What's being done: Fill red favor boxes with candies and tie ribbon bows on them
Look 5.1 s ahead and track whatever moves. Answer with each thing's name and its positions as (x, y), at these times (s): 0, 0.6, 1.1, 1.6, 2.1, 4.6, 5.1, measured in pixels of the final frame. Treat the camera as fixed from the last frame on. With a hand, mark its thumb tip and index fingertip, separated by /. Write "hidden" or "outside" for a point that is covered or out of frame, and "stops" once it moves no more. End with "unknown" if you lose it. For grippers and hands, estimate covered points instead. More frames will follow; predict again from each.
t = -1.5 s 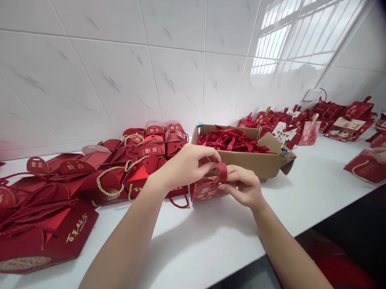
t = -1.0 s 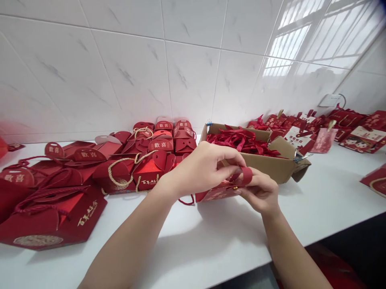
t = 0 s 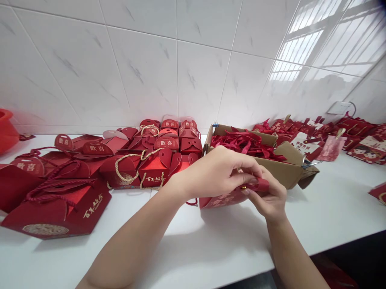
red floral favor box: (222, 198) (227, 195) (234, 176) (236, 178) (235, 181) (352, 176) (352, 176)
red loop handle: (261, 186) (278, 177) (291, 186) (295, 184) (288, 172) hidden (365, 157)
red favor box with window: hidden hidden hidden hidden hidden outside (62, 192)
left hand: (252, 176)/(263, 184) (254, 178)/(264, 180) (238, 183)/(244, 190) (240, 180)/(244, 193) (248, 178)/(251, 168) unknown
right hand: (243, 189)/(248, 188) (244, 183)/(249, 177) (249, 187)/(254, 186) (250, 187)/(254, 186) (250, 180)/(258, 181) (300, 195)/(302, 190) (300, 193)/(301, 192)

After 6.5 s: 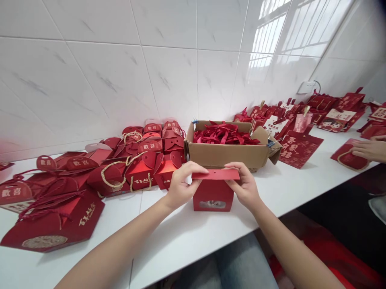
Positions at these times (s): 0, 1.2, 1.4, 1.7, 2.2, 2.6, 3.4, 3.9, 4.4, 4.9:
white illustrated wedding card: hidden hidden hidden hidden hidden hidden hidden (227, 133) (233, 138) (246, 133)
right hand: (226, 178)/(225, 171) (245, 173)/(240, 172) (245, 175)/(241, 174) (247, 150)/(243, 156) (238, 149)/(237, 146) (242, 143)/(242, 145) (237, 131)/(236, 134) (219, 126)/(222, 130) (222, 123)/(223, 129) (244, 120)/(243, 120)

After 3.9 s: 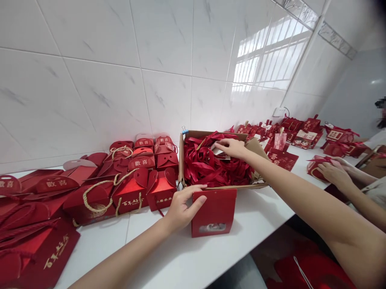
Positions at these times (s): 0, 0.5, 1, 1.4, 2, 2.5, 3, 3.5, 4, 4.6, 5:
red favor box with window: (213, 213) (213, 213) (213, 213) (212, 213) (211, 204) (209, 208) (212, 213) (211, 213) (212, 213) (208, 214) (207, 214)
white illustrated wedding card: (221, 150) (226, 155) (238, 150) (244, 135) (257, 136) (232, 187) (216, 199) (212, 203) (213, 201) (209, 202) (208, 202)
left hand: (203, 197)/(206, 193) (203, 197)/(205, 192) (203, 197)/(205, 192) (203, 197)/(206, 194) (202, 188)/(204, 188) (204, 193)/(206, 187) (201, 192)/(205, 180) (205, 191)/(205, 185) (205, 191)/(204, 189) (205, 192)/(200, 195) (204, 193)/(199, 195)
right hand: (214, 144)/(216, 147) (216, 141)/(217, 146) (236, 139)/(235, 139) (251, 140)/(247, 131) (256, 144)/(268, 122) (242, 182)/(240, 177) (227, 183)/(222, 183) (218, 189)/(216, 186) (218, 188)/(217, 188) (217, 172)/(215, 173) (229, 158)/(230, 159)

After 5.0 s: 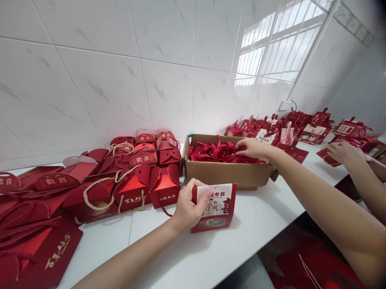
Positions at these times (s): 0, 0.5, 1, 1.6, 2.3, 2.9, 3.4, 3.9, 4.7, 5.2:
red favor box with window: (213, 214) (212, 215) (212, 214) (211, 214) (217, 224) (221, 219) (220, 221) (210, 209) (208, 199) (208, 199)
white illustrated wedding card: (215, 201) (214, 202) (214, 202) (213, 201) (219, 215) (222, 215) (222, 214) (211, 197) (207, 189) (208, 189)
gold strap handle with fastener: hidden hidden hidden (218, 147) (222, 180) (220, 190) (224, 192) (229, 178) (213, 197) (209, 194)
left hand: (210, 191)/(204, 193) (211, 192)/(205, 193) (211, 192)/(205, 194) (211, 191)/(204, 194) (213, 197)/(209, 200) (218, 203)/(214, 206) (219, 198)/(213, 202) (210, 182)/(203, 187) (207, 179)/(201, 180) (209, 180)/(201, 181)
right hand: (235, 154)/(235, 154) (215, 153)/(209, 156) (217, 156)/(210, 156) (219, 150)/(220, 149) (228, 173)/(228, 178) (224, 184)/(223, 188) (222, 184)/(222, 186) (230, 173)/(232, 170) (215, 189)/(216, 187) (211, 181)/(211, 181)

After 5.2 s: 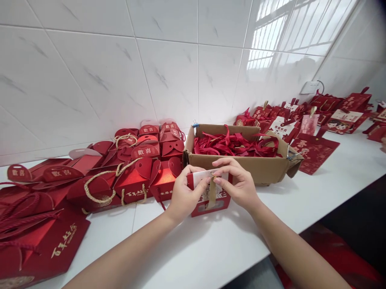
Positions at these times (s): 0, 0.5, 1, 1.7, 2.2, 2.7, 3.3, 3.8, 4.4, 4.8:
red favor box with window: (210, 198) (211, 197) (210, 199) (203, 203) (207, 205) (209, 205) (209, 208) (212, 204) (215, 202) (214, 201)
white illustrated wedding card: (210, 187) (212, 187) (212, 193) (206, 198) (211, 202) (214, 201) (214, 204) (217, 200) stops
gold strap handle with fastener: (212, 193) (213, 184) (200, 191) (186, 204) (193, 202) (195, 202) (195, 204) (200, 200) stops
left hand: (212, 177)/(204, 177) (219, 192)/(204, 185) (188, 199)/(184, 202) (166, 197)/(195, 189) (212, 192)/(213, 188) (215, 194)/(216, 189) (218, 198)/(218, 197) (221, 198)/(213, 195) (216, 193)/(214, 199) (212, 193)/(212, 202)
right hand: (215, 178)/(214, 178) (213, 180)/(218, 169) (216, 186)/(226, 175) (216, 208)/(225, 198) (215, 211)/(223, 200) (216, 210)/(224, 200) (216, 207)/(224, 197) (217, 202)/(228, 192) (217, 201)/(228, 192) (218, 204)/(227, 197)

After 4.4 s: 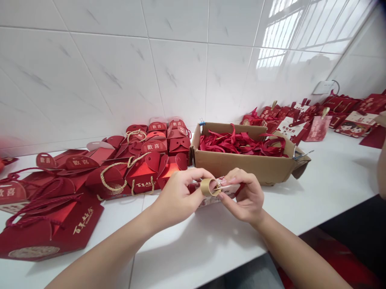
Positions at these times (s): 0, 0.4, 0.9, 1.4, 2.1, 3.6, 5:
red favor box with window: (218, 193) (217, 193) (215, 187) (213, 185) (212, 186) (211, 186) (212, 183)
white illustrated wedding card: (223, 189) (222, 190) (219, 188) (216, 192) (212, 196) (211, 195) (214, 190)
gold strap handle with fastener: (206, 187) (206, 189) (207, 206) (200, 220) (202, 218) (202, 216) (206, 210)
left hand: (220, 185)/(217, 191) (216, 185)/(216, 193) (214, 204)/(215, 202) (208, 198)/(216, 199) (206, 201)/(209, 209) (199, 201)/(207, 204) (206, 205)/(215, 204)
right hand: (221, 194)/(231, 185) (221, 196)/(230, 189) (221, 199)/(229, 197) (219, 206)/(222, 210) (218, 215)/(215, 219) (214, 209)/(213, 214) (215, 208)/(214, 213)

